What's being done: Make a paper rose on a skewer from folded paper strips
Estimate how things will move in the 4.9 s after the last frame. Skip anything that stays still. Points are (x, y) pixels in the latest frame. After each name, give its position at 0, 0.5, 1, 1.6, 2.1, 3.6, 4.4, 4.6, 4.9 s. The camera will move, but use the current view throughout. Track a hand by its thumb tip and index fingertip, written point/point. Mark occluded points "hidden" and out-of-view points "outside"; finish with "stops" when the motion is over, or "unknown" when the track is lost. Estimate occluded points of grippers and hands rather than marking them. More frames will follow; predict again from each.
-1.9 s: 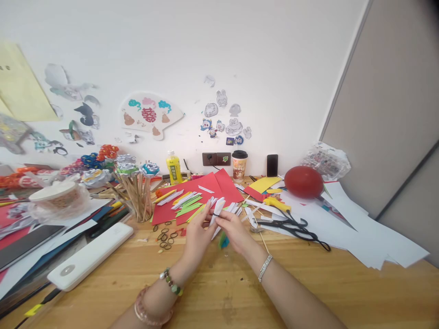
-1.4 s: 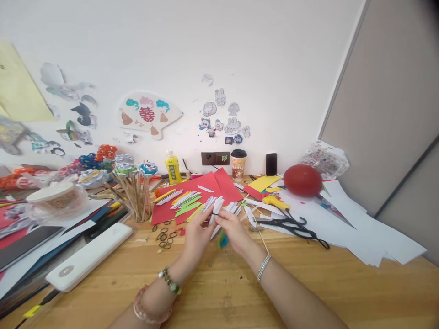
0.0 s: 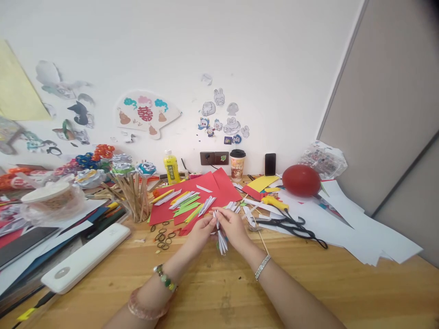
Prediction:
bundle of folded white paper strips (paper rose): (219, 229) (214, 225) (212, 227) (209, 229) (210, 228) (215, 225) stops
left hand: (222, 217)/(224, 223) (218, 214)/(220, 219) (216, 213)/(216, 221) (217, 215)/(214, 223) (214, 214)/(211, 221) (213, 227)/(216, 220) (207, 226)/(212, 229) (209, 226)/(214, 227) (208, 226)/(212, 230)
right hand: (216, 213)/(210, 209) (218, 213)/(214, 211) (212, 241)/(216, 226) (214, 231)/(213, 227) (215, 226)/(212, 226) (220, 222)/(219, 227) (217, 224)/(216, 223) (219, 222)/(219, 226) (220, 221)/(220, 226)

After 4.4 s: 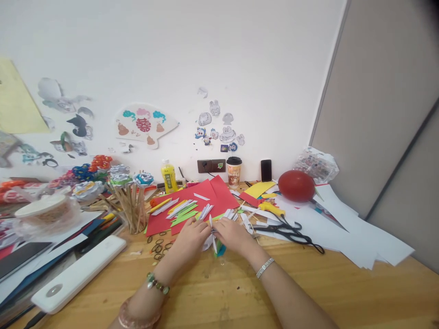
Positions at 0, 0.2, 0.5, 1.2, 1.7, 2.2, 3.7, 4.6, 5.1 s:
bundle of folded white paper strips (paper rose): (212, 233) (213, 233) (213, 234) (213, 228) (210, 227) (207, 224) (212, 226) (221, 235) (221, 232)
left hand: (205, 234)/(210, 238) (207, 235)/(212, 236) (205, 234)/(209, 239) (211, 228)/(209, 218) (213, 227)/(209, 226) (211, 223)/(209, 222) (210, 227)/(213, 224) (213, 240)/(227, 238) (218, 247)/(220, 225)
right hand: (215, 232)/(214, 231) (217, 230)/(216, 234) (218, 229)/(217, 234) (217, 229)/(216, 220) (215, 225)/(214, 223) (212, 229)/(212, 219) (221, 223)/(211, 215) (223, 240)/(224, 229) (225, 229)/(224, 230)

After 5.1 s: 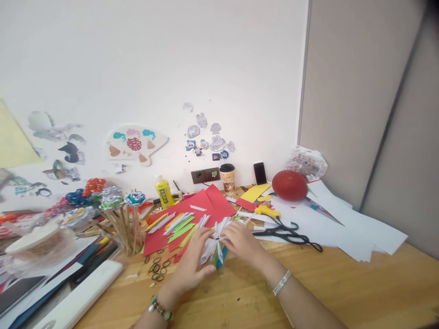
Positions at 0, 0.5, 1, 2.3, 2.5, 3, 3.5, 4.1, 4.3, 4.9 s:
bundle of folded white paper strips (paper rose): (217, 243) (215, 245) (216, 247) (205, 235) (210, 237) (215, 243) (216, 261) (215, 256) (215, 250) (212, 244)
left hand: (215, 259)/(215, 236) (212, 244)/(217, 244) (213, 246)/(217, 250) (206, 233)/(209, 245) (208, 236)/(214, 238) (218, 240)/(217, 242) (221, 255)/(219, 253) (219, 252)/(218, 246) (218, 248)/(216, 235) (208, 240)/(210, 229)
right hand: (221, 240)/(221, 241) (218, 246)/(219, 244) (217, 245)/(219, 249) (219, 236)/(218, 229) (217, 238)/(217, 239) (218, 238)/(216, 237) (217, 257)/(218, 258) (217, 251)/(217, 255) (219, 247)/(222, 249) (211, 249)/(211, 237)

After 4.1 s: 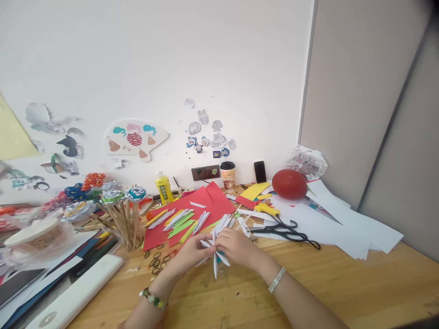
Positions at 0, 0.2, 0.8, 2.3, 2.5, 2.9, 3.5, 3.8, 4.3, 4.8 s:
bundle of folded white paper strips (paper rose): (215, 251) (215, 246) (213, 239) (213, 240) (213, 241) (218, 252) (221, 260) (220, 258) (219, 256) (217, 255)
left hand: (219, 247)/(218, 242) (218, 244)/(216, 231) (209, 236)/(210, 226) (215, 238)/(210, 240) (215, 238)/(210, 243) (219, 241)/(215, 245) (223, 251)/(217, 250) (219, 248)/(214, 250) (220, 251)/(216, 248) (216, 251)/(213, 252)
right hand: (217, 247)/(216, 251) (219, 243)/(222, 245) (211, 245)/(212, 233) (220, 240)/(215, 237) (221, 239)/(216, 238) (220, 242)/(221, 242) (222, 248)/(224, 248) (221, 247)/(223, 248) (224, 247)/(219, 242) (223, 246)/(217, 246)

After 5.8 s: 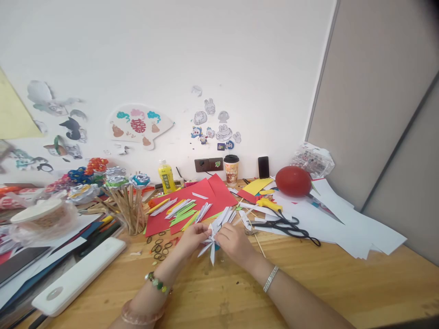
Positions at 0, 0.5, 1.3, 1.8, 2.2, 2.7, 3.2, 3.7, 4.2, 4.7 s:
bundle of folded white paper strips (paper rose): (213, 240) (211, 238) (214, 243) (215, 243) (219, 243) stops
wooden skewer: (263, 253) (263, 253) (263, 253) (263, 253) (263, 253) (263, 253) (240, 268) (259, 274) (268, 241) hidden
left hand: (216, 230)/(210, 234) (215, 228)/(210, 232) (215, 229)/(211, 234) (213, 240)/(216, 245) (218, 238)/(219, 245) (221, 237)/(220, 245) (221, 237)/(221, 244) (221, 238)/(221, 243) (221, 238)/(221, 243) (219, 235)/(220, 240)
right hand: (217, 236)/(216, 242) (218, 235)/(212, 237) (216, 239)/(214, 242) (217, 238)/(219, 240) (261, 244)/(263, 244) (276, 253)/(274, 254) (247, 286)/(248, 287) (254, 289)/(258, 288) (257, 237)/(256, 243) (224, 236)/(225, 237)

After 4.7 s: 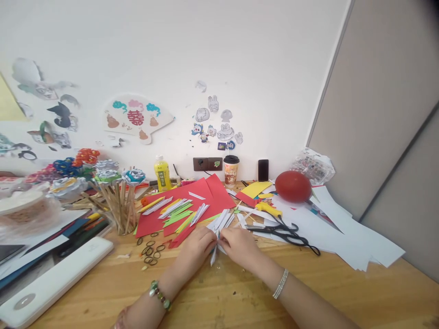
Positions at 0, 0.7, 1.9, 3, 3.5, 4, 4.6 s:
wooden skewer: hidden hidden (238, 232) hidden hidden (228, 190) (264, 242)
right hand: (221, 240)/(222, 242) (223, 241)/(222, 242) (246, 229)/(244, 234) (249, 182)/(246, 185) (242, 181)/(243, 178) (233, 205)/(231, 208) (219, 239)/(219, 244)

